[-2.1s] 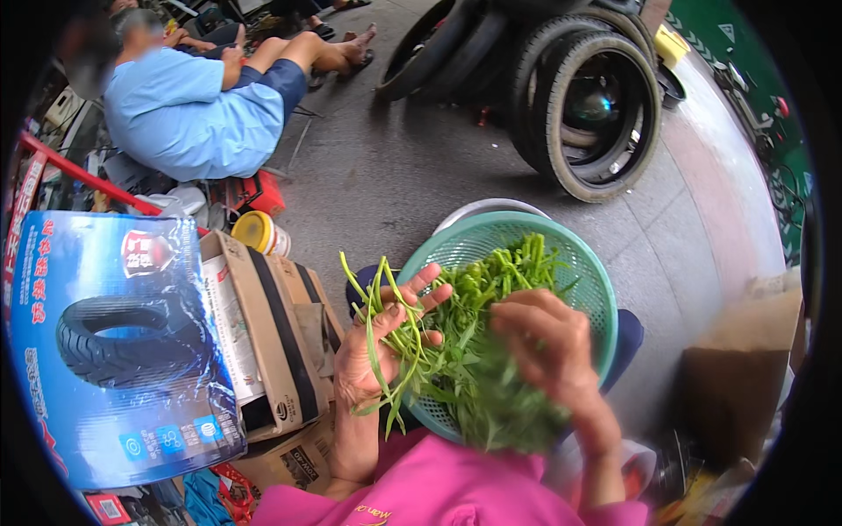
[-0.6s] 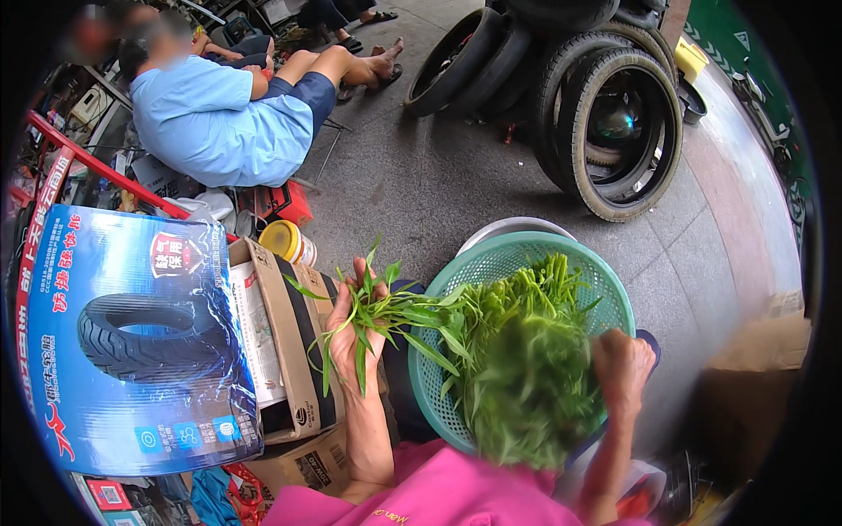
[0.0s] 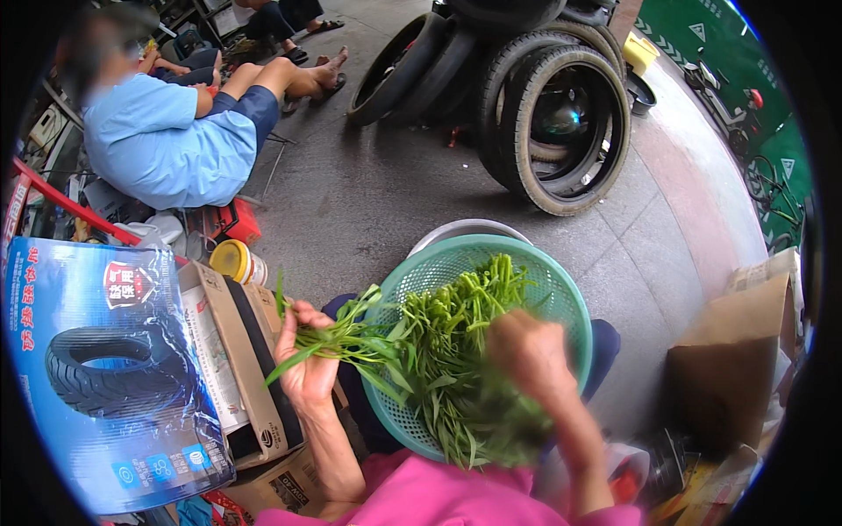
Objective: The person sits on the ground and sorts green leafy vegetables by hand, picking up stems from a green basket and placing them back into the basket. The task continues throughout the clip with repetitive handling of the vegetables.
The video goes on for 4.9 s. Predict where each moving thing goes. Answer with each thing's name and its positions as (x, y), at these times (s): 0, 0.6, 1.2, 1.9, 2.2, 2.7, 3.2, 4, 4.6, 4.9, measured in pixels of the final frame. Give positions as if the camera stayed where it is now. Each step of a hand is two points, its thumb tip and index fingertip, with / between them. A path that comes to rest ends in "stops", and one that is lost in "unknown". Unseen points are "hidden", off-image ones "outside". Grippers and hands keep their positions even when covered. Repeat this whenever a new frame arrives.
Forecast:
bunch of leafy green stems: (342, 343) (374, 363) (428, 392) (425, 407) (414, 365) (428, 363) (432, 402) (419, 388) (364, 416) (380, 410)
left hand: (282, 309)/(291, 303) (398, 346)/(411, 351) (455, 365)/(463, 358) (452, 372)/(462, 373) (396, 327)/(406, 318) (429, 347)/(434, 336) (426, 389)/(443, 394) (393, 345)/(416, 350) (340, 375)/(345, 374) (374, 376)/(366, 370)
right hand: (492, 334)/(503, 333) (576, 333)/(553, 335) (510, 349)/(508, 325) (560, 324)/(555, 325) (550, 335)/(554, 332) (479, 382)/(483, 365) (477, 409)/(475, 405) (480, 339)/(462, 341) (444, 304)/(443, 298) (493, 324)/(485, 317)

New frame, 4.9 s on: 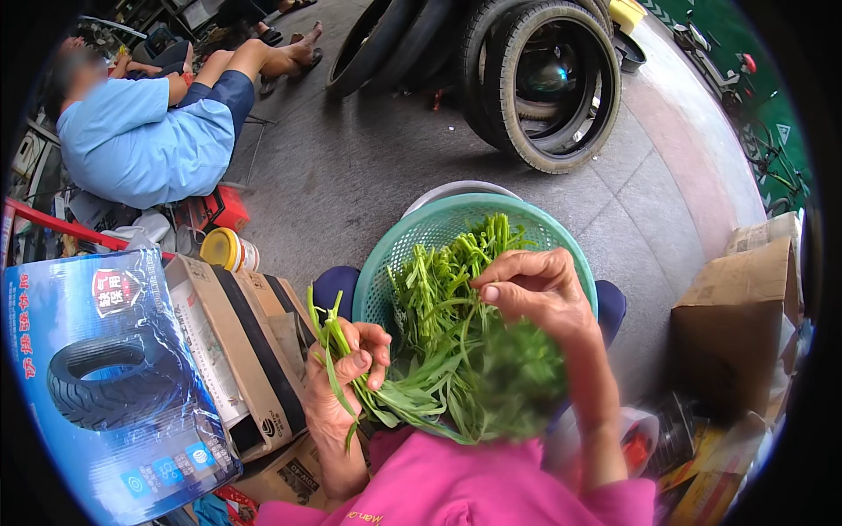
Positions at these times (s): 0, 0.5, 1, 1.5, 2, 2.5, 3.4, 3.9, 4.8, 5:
bunch of leafy green stems: (372, 391) (422, 374) (419, 388) (339, 404) (345, 394) (384, 372) (376, 414) (338, 400) (343, 397) (345, 393)
left hand: (362, 355)/(354, 349) (443, 356)/(425, 338) (440, 381)/(442, 366) (307, 390)/(314, 381) (325, 358)/(332, 361) (397, 327)/(406, 324) (400, 398)/(403, 395) (302, 370)/(303, 334) (302, 358)/(309, 340) (300, 354)/(308, 335)
right hand: (484, 288)/(476, 281) (456, 324)/(450, 316) (464, 364)/(467, 355) (460, 304)/(468, 303) (470, 285)/(464, 268) (469, 305)/(469, 295) (512, 294)/(496, 300) (397, 308)/(415, 306) (481, 301)/(482, 280) (453, 342)/(461, 335)

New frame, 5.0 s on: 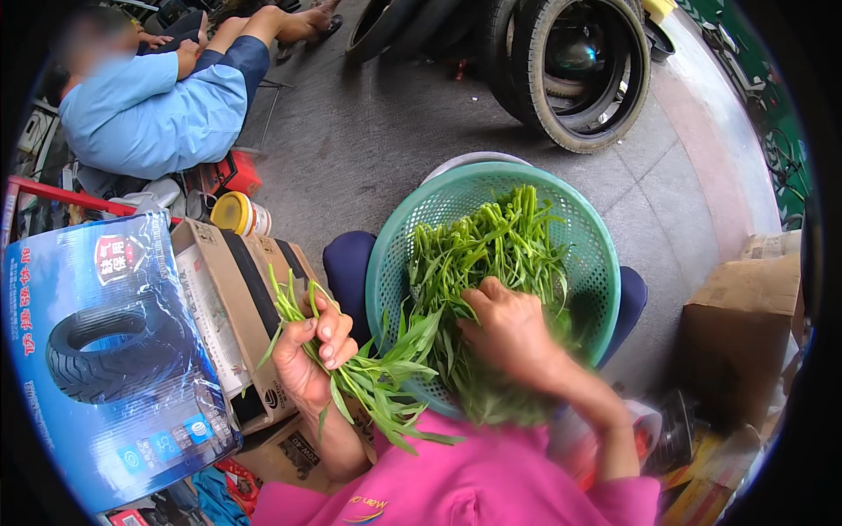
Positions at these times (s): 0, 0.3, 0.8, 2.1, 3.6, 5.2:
bunch of leafy green stems: (353, 368) (334, 355) (330, 309) (380, 355) (403, 290) (434, 358)
left hand: (306, 324)/(316, 304) (272, 307)/(272, 282) (271, 290)/(272, 270) (411, 343)/(390, 342) (457, 268)/(443, 256) (473, 374)/(470, 357)
right hand: (469, 318)/(477, 311) (471, 314)/(477, 305) (464, 321)/(461, 303) (481, 326)/(485, 319) (580, 308)/(588, 289) (500, 362)/(501, 340)

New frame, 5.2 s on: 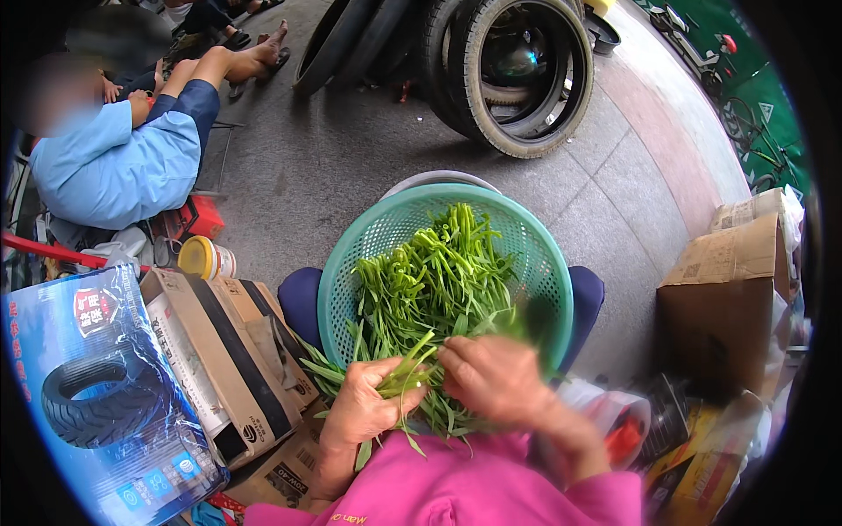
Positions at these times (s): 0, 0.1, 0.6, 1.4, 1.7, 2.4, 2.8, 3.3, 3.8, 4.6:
bunch of leafy green stems: (388, 381) (386, 381) (365, 381) (287, 373) (289, 363) (209, 234) (368, 192) hidden hidden hidden
small bunch of leafy green stems: hidden hidden hidden hidden hidden hidden (431, 349) (447, 344) (426, 331) (434, 358)
left hand: (428, 393)/(424, 377) (423, 386)/(423, 370) (395, 379)/(394, 369) (235, 345)/(236, 331) (243, 339)/(242, 321) (178, 207)/(179, 200) (374, 147)/(375, 168) (401, 187)/(410, 186) (404, 275)/(413, 261) (448, 339)/(442, 299)
right hand: (453, 379)/(447, 358) (454, 376)/(453, 353) (514, 296)/(505, 292) (445, 371)/(434, 358) (434, 367)/(438, 356) (428, 336)/(445, 334) (430, 373)/(439, 361) (449, 359)/(438, 350) (434, 370)/(424, 358) (468, 315)/(465, 304)

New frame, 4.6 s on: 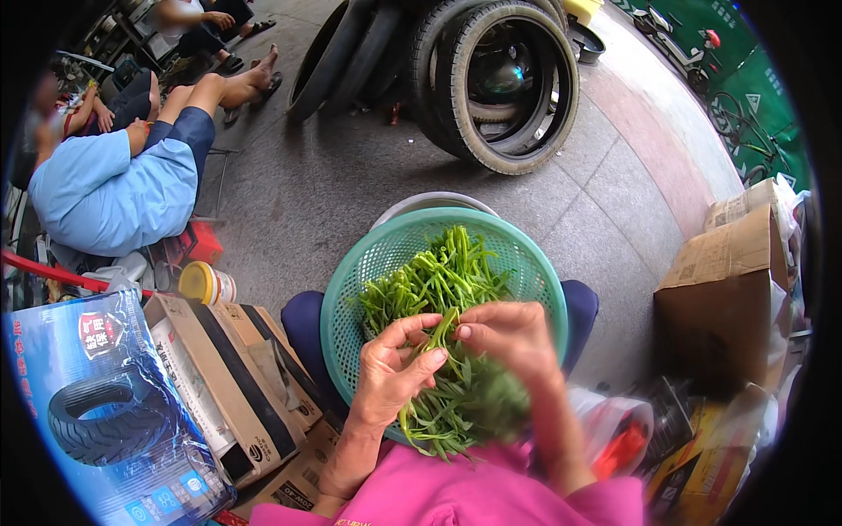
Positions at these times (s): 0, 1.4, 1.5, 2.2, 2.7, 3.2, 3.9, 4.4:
small bunch of leafy green stems: (432, 375) (379, 394) (378, 394) (400, 383) (405, 389) (357, 405) (400, 392) (399, 394)
left hand: (444, 357)/(437, 319) (358, 336)/(370, 313) (357, 332)/(371, 316) (399, 338)/(402, 318) (408, 344)/(407, 325) (329, 342)/(338, 331) (400, 324)/(401, 315) (407, 322)/(412, 313)
right hand: (462, 332)/(459, 322) (500, 209)/(496, 207) (504, 204)/(502, 200) (404, 342)/(399, 334) (416, 330)/(427, 344) (491, 223)/(482, 242) (429, 318)/(409, 299) (416, 334)/(424, 322)

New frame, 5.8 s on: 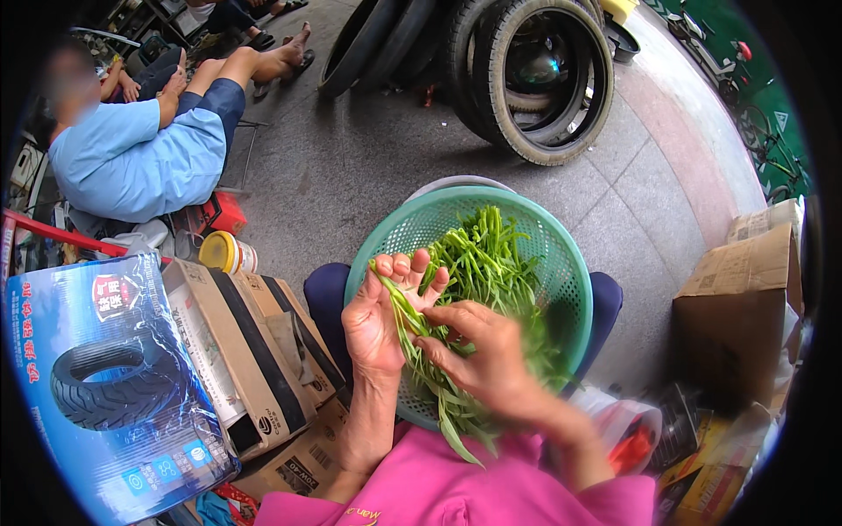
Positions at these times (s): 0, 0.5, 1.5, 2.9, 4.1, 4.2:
small bunch of leafy green stems: (421, 348) (426, 349) (453, 372) (377, 320) (444, 310) (440, 302)
left hand: (367, 272)/(382, 274) (387, 275)/(406, 274) (431, 315)/(442, 296) (288, 216)/(302, 200) (454, 311)/(452, 300) (449, 303)/(449, 292)
right hand: (430, 344)/(432, 314) (430, 330)/(436, 304) (453, 332)/(461, 323) (455, 319)/(447, 308) (468, 314)/(468, 313) (464, 316)/(465, 312)

